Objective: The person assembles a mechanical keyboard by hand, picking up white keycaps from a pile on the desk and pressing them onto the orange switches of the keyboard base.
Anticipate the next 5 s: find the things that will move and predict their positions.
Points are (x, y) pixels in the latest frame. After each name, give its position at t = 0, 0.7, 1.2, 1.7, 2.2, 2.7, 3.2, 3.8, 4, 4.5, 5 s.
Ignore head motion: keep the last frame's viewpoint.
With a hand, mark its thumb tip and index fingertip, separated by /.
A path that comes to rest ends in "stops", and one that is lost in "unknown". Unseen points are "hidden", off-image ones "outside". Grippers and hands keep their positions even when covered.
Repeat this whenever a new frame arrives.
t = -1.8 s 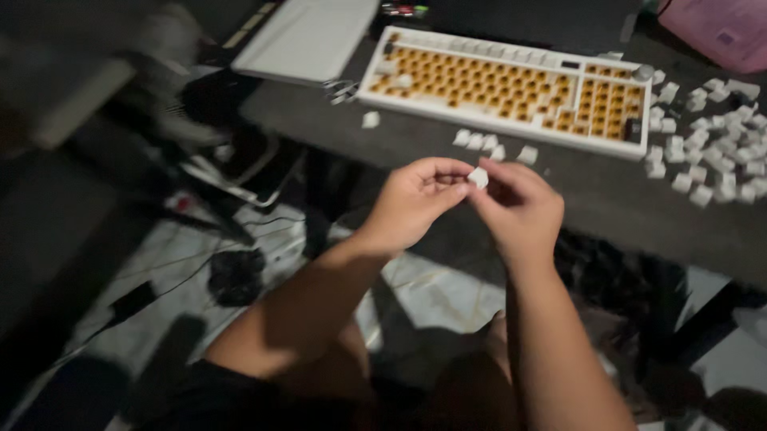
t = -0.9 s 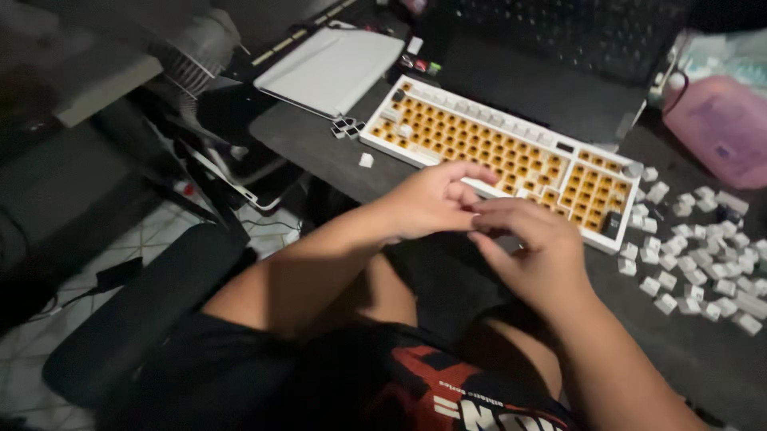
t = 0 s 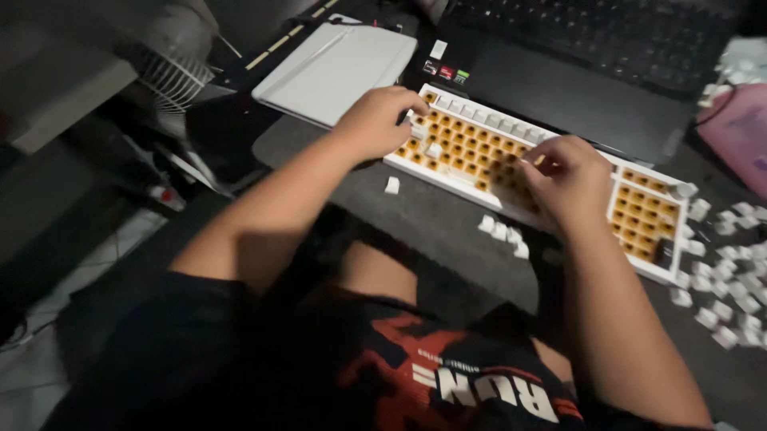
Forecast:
white keycap: (525, 162) hidden hidden (504, 104) (489, 89) (459, 94) (447, 98) (447, 96) (448, 92) stops
white keycap: (392, 186) (392, 186) (392, 186) (392, 186) (392, 186) (392, 186) (392, 186) (392, 186) (392, 186) (392, 186) (398, 170)
left hand: (408, 126)/(426, 112) (418, 138)/(419, 118) (410, 121)/(408, 83) (415, 89)/(444, 67) (421, 97)/(439, 87) (426, 107)/(449, 96) (396, 94)/(408, 89) (385, 115)/(389, 107) (385, 116)/(389, 109) (388, 130)/(391, 121) (399, 170)/(402, 146)
right hand: (522, 163)/(535, 159) (516, 156)/(528, 153) (508, 125)/(518, 121) (503, 110)/(511, 101) (486, 106)/(495, 97) (461, 106)/(467, 97) (456, 115)/(452, 108) (452, 112)/(452, 98) (455, 108)/(454, 96) (459, 109)/(452, 100) (467, 109)/(460, 96)

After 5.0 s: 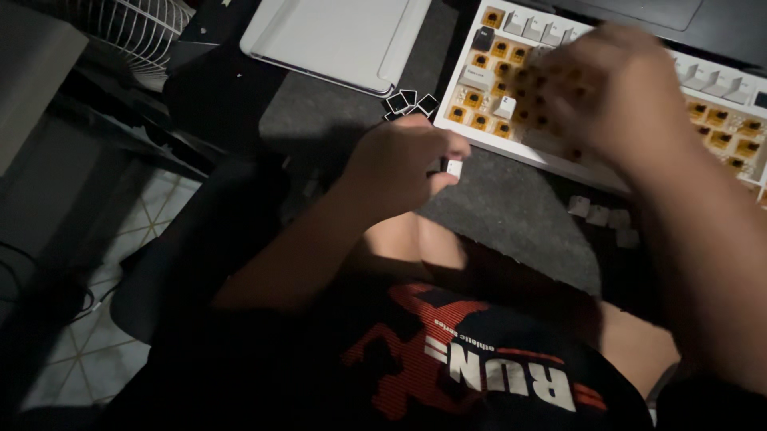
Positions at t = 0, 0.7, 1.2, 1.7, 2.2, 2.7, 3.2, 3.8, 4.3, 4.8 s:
white keycap: (453, 169) (612, 117) (744, 74) (721, 77) (706, 82) (670, 87) (635, 89) (633, 90) (631, 93) (629, 96)
left hand: (458, 181)/(463, 151) (530, 93)/(570, 69) (542, 76)/(577, 65) (557, 78)/(602, 69) (592, 82)/(647, 77) (589, 85)/(657, 65) (436, 94)/(453, 72) (386, 90)/(401, 70) (380, 107)/(393, 89) (399, 138)/(403, 115)
right hand: (561, 85)/(552, 65) (648, 109)/(646, 109) (733, 86)/(742, 82) (708, 89)/(713, 90) (698, 86)/(705, 91) (661, 102)/(675, 93) (633, 96)/(634, 86) (630, 97)/(631, 99) (633, 106)/(627, 105) (632, 118)/(648, 103)

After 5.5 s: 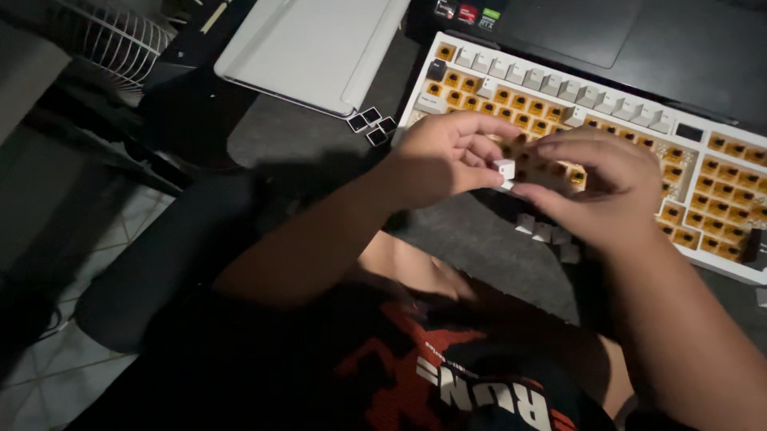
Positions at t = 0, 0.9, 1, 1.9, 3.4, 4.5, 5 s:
white keycap: (505, 170) (563, 146) (573, 138) (508, 101) hidden hidden (504, 98)
white keycap: (376, 136) hidden hidden (376, 141) (505, 142) (655, 111) (639, 120)
left hand: (497, 184)/(516, 136) (433, 82)/(483, 64) (456, 87)/(498, 71) (387, 150)/(389, 124) (492, 144)/(508, 47) (556, 118)/(607, 112) (584, 132)/(629, 128)
right hand: (521, 188)/(543, 152) (563, 154)/(569, 136) (570, 147)/(577, 130) (504, 110)/(508, 95) (497, 163)/(518, 116) (655, 122)/(671, 103) (634, 129)/(654, 118)

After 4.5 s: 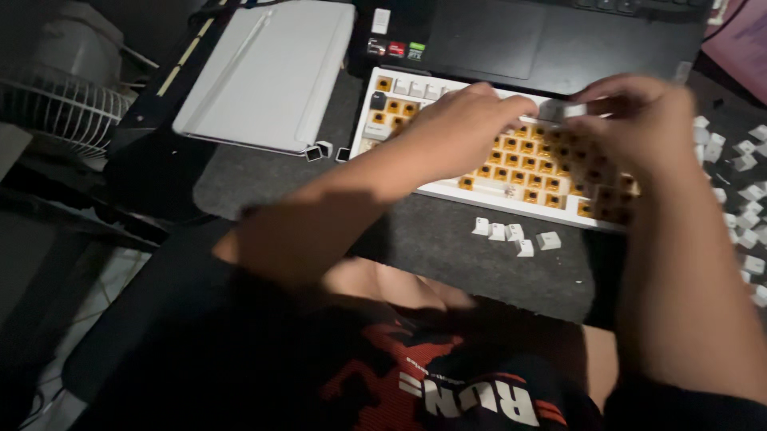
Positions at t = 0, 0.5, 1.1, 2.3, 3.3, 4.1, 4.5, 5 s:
white keycap: (574, 111) (563, 121) (539, 129) hidden hidden hidden hidden hidden
white keycap: (313, 153) (313, 153) (313, 153) (313, 153) (405, 159) (492, 161) (480, 155) (501, 124)
left hand: (485, 127)/(529, 117) (514, 137)/(552, 129) (418, 135)/(436, 106) (283, 132)/(304, 111) (385, 150)/(393, 152) (471, 170)/(476, 125) (479, 167)/(478, 134) (382, 130)/(379, 96)
right hand: (575, 121)/(585, 103) (559, 130)/(574, 118) (539, 139)/(541, 128) (564, 131)/(544, 130) (506, 165)/(514, 116) (497, 167)/(504, 147) (481, 167)/(490, 154) (500, 132)/(513, 115)

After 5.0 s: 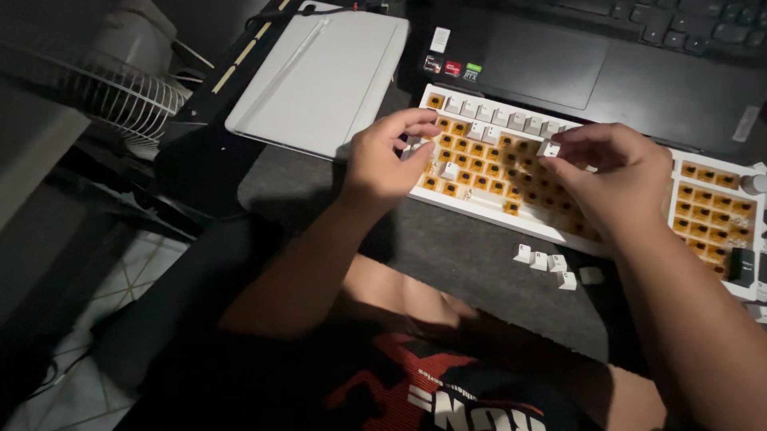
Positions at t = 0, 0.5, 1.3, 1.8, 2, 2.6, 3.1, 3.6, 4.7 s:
white keycap: (550, 150) (600, 151) hidden hidden hidden hidden hidden hidden hidden
white keycap: hidden hidden hidden (479, 184) (487, 185) (490, 171) (520, 140) (510, 130) (503, 144)
white keycap: (378, 164) (378, 164) (378, 164) (378, 164) (378, 164) (378, 164) (384, 164) (389, 164) (501, 159)
left hand: (430, 145)/(432, 111) (427, 146)/(434, 120) (356, 156)/(368, 152) (472, 189)/(481, 124) (478, 195)/(492, 129) (487, 181)/(500, 157) (423, 161)/(428, 127) (386, 168)/(391, 157) (476, 163)/(483, 172)
right hand: (549, 158)/(564, 142) (601, 154)/(621, 140) (598, 195)/(611, 175) (473, 195)/(472, 168) (483, 204)/(484, 173) (493, 183)/(505, 164) (521, 143)/(528, 129) (516, 138)/(514, 129) (502, 169)/(514, 156)

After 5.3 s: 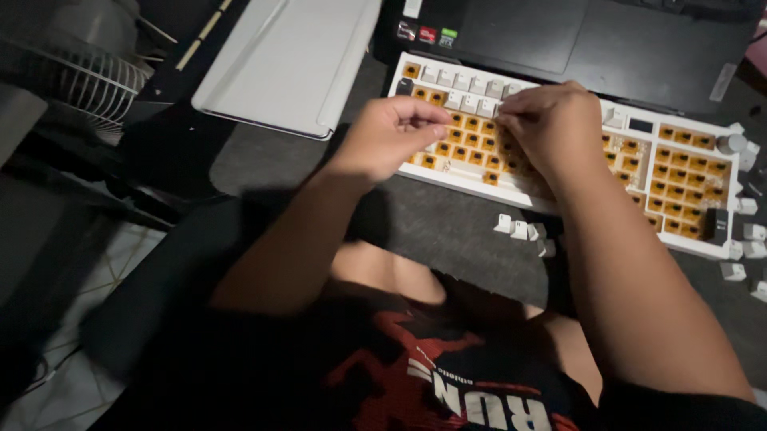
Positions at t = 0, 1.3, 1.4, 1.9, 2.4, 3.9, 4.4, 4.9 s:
white keycap: hidden outside outside outside outside hidden hidden (659, 192)
left hand: (443, 132)/(449, 121) (598, 185)/(607, 174) (617, 196)/(626, 183) (695, 253)/(734, 254) (709, 263)/(710, 246) (536, 143)/(561, 103) (541, 147)/(555, 121) (638, 202)/(679, 158)
right hand: (503, 114)/(508, 105) outside outside outside outside (756, 235)/(761, 228) (570, 200)/(572, 184) (646, 223)/(668, 196)

